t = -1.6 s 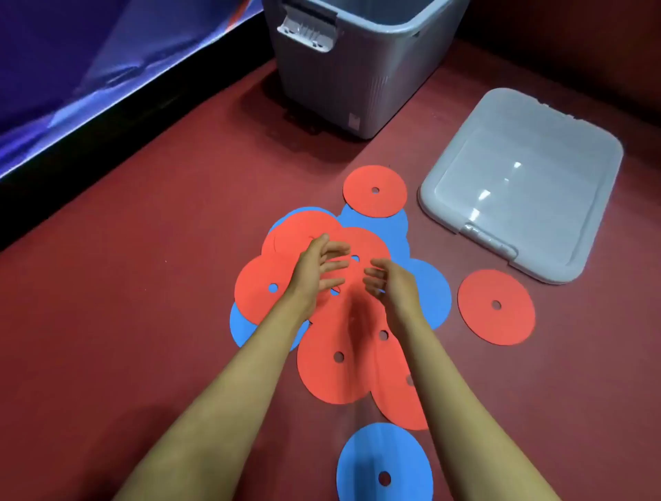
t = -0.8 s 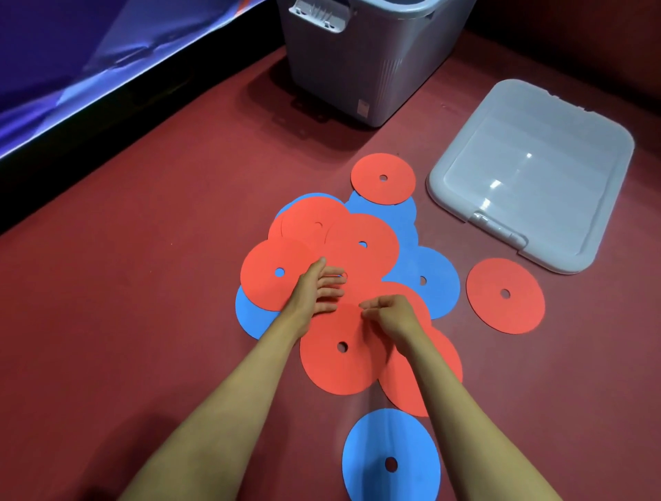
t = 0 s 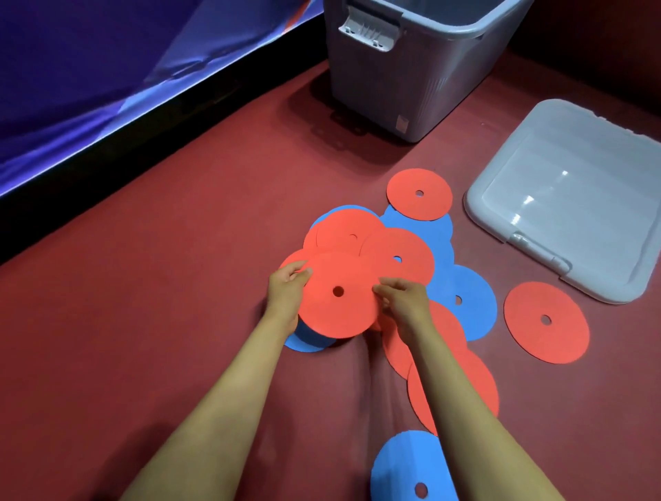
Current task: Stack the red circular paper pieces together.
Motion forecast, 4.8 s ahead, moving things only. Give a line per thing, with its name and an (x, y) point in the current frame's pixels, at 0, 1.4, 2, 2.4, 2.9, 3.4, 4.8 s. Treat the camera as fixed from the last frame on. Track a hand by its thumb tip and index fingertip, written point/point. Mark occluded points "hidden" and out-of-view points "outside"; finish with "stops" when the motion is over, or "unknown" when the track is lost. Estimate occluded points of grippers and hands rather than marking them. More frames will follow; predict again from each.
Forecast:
red paper disc: (339, 292) (323, 286) (371, 291) (375, 300) (378, 295) (380, 277) (402, 265)
left hand: (311, 274)/(310, 267) (290, 277)/(293, 263) (336, 287)/(336, 272) (336, 293)/(342, 284) (340, 285)/(345, 273) (341, 263)/(346, 247) (367, 264)/(369, 244)
right hand: (375, 290)/(375, 281) (365, 290)/(367, 268) (407, 294)/(407, 273) (414, 306)/(410, 280) (413, 302)/(406, 279) (413, 284)/(411, 264) (431, 272)/(432, 249)

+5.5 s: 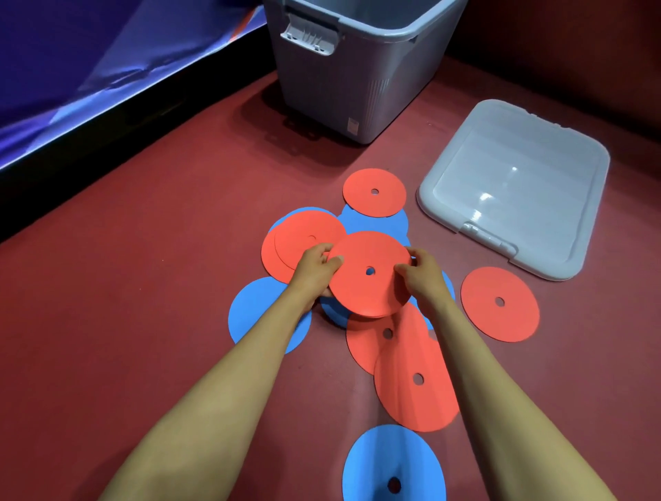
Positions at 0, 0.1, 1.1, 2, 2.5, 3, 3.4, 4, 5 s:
red paper disc: (371, 272) (377, 282) (422, 373) (408, 343) (387, 330) (392, 336) (396, 330) (417, 307) (506, 300)
left hand: (337, 258)/(342, 250) (347, 268)/(351, 261) (396, 356)/(393, 342) (378, 324)/(372, 313) (352, 329)/(357, 312) (359, 328)/(353, 320) (365, 320)/(367, 319) (388, 299)/(383, 289) (476, 292)/(478, 282)
right hand: (401, 269)/(395, 253) (408, 278)/(402, 262) (456, 382)/(452, 360) (443, 348)/(437, 320) (416, 345)/(418, 315) (412, 340)/(416, 330) (418, 331)/(423, 315) (485, 315)/(500, 311) (530, 320)/(531, 308)

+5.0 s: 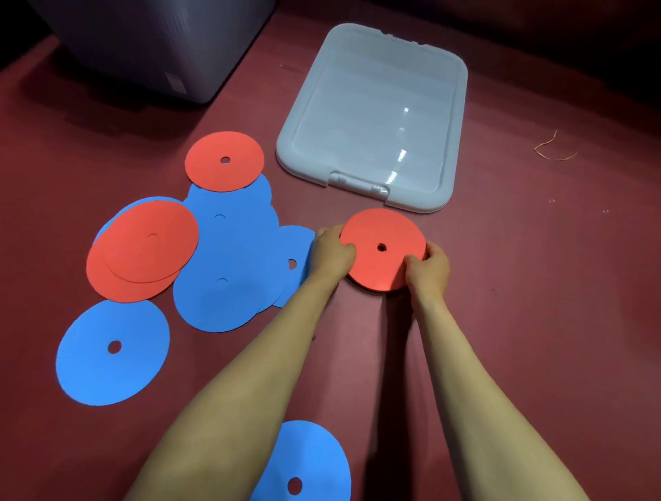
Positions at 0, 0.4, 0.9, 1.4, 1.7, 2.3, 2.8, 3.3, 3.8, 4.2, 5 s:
red paper disc: (382, 248) (383, 249) (364, 253) (278, 257) (219, 262) (146, 246) (143, 241) (139, 249) (120, 263) (126, 263) (144, 260)
left hand: (348, 249)/(354, 236) (360, 243)/(349, 227) (325, 256)/(328, 233) (233, 248)/(231, 237) (169, 263)/(168, 246) (108, 269)/(95, 242) (105, 261)/(91, 238) (100, 267)/(96, 243) (81, 281)/(88, 258) (92, 268)/(90, 256) (99, 256)/(101, 239)
right hand: (407, 261)/(410, 248) (405, 264)/(412, 247) (391, 264)/(394, 241) (311, 263)/(311, 236) (256, 261)/(257, 231) (183, 242)/(175, 225) (175, 238)/(178, 217) (174, 242)/(173, 219) (161, 259)/(167, 232) (158, 256)/(170, 232) (169, 249)/(168, 222)

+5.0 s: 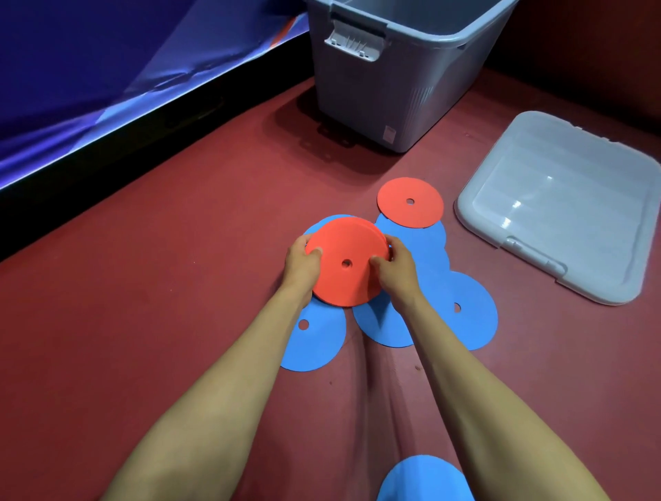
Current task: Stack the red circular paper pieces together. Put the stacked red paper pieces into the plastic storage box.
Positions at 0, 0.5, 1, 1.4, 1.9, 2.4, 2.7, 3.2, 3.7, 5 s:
red paper disc: (347, 263) (373, 259) (391, 217) (416, 201) (424, 187) (416, 189) (414, 194) (422, 182) (419, 179) (427, 144)
left hand: (318, 250)/(320, 238) (342, 238)/(347, 232) (357, 201)/(361, 194) (377, 194)/(386, 180) (384, 186)/(390, 176) (386, 194)/(397, 180) (383, 197)/(395, 194) (388, 185)/(392, 171) (382, 186)/(396, 169) (393, 130)/(396, 116)
right hand: (373, 261)/(375, 240) (398, 254)/(403, 237) (420, 210)/(419, 205) (448, 198)/(441, 191) (452, 185)/(450, 179) (439, 201)/(439, 186) (434, 202)/(435, 189) (442, 193)/(451, 174) (440, 191)/(444, 169) (454, 144)/(462, 124)

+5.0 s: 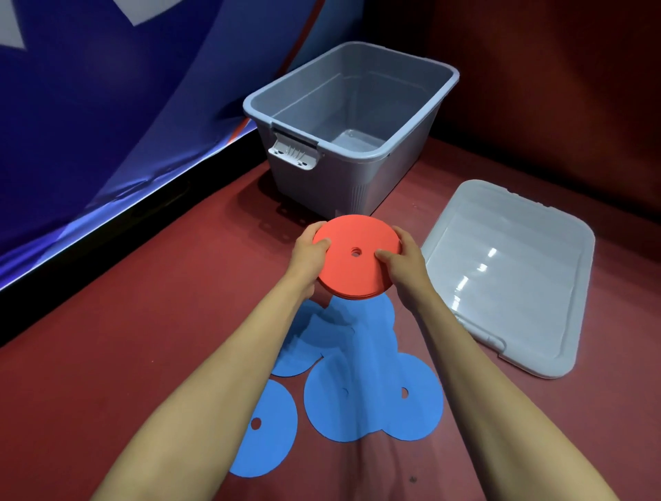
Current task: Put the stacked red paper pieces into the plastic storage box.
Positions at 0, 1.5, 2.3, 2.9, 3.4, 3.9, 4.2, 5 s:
red paper disc: (356, 252) (388, 99) (348, 107) (343, 134) (342, 157) (335, 173) stops
left hand: (325, 241)/(329, 225) (356, 88)/(357, 88) (328, 101)/(333, 96) (327, 124)/(330, 120) (323, 143)/(326, 147) (326, 154)/(325, 165) (334, 137)/(334, 149) (348, 96)/(356, 107)
right hand: (378, 254)/(387, 230) (413, 102)/(417, 90) (364, 114)/(370, 104) (355, 142)/(367, 140) (357, 162)/(362, 166) (350, 165)/(354, 175) (350, 146)/(349, 151) (366, 96)/(364, 98)

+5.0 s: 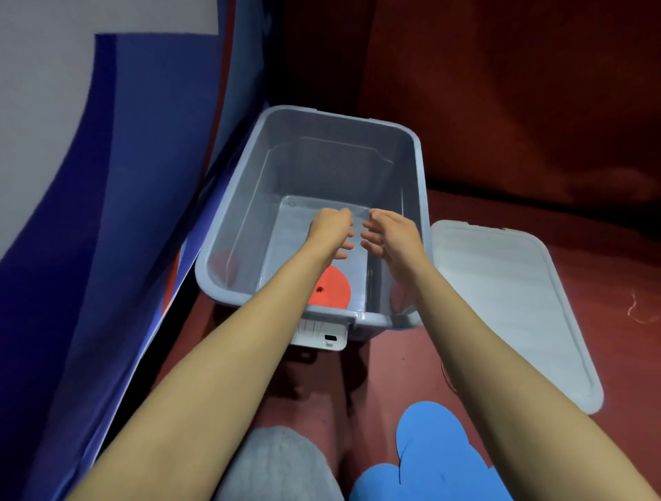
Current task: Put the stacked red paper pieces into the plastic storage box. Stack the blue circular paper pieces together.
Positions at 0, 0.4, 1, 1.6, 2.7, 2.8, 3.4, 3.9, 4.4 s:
left hand: (343, 218)/(353, 224) (423, 247)/(436, 250) (562, 355)/(569, 350) (634, 473)/(639, 465) outside outside outside outside outside
right hand: (372, 216)/(365, 216) (451, 247)/(439, 237) (591, 356)/(567, 341) outside/(656, 479) outside outside outside outside outside

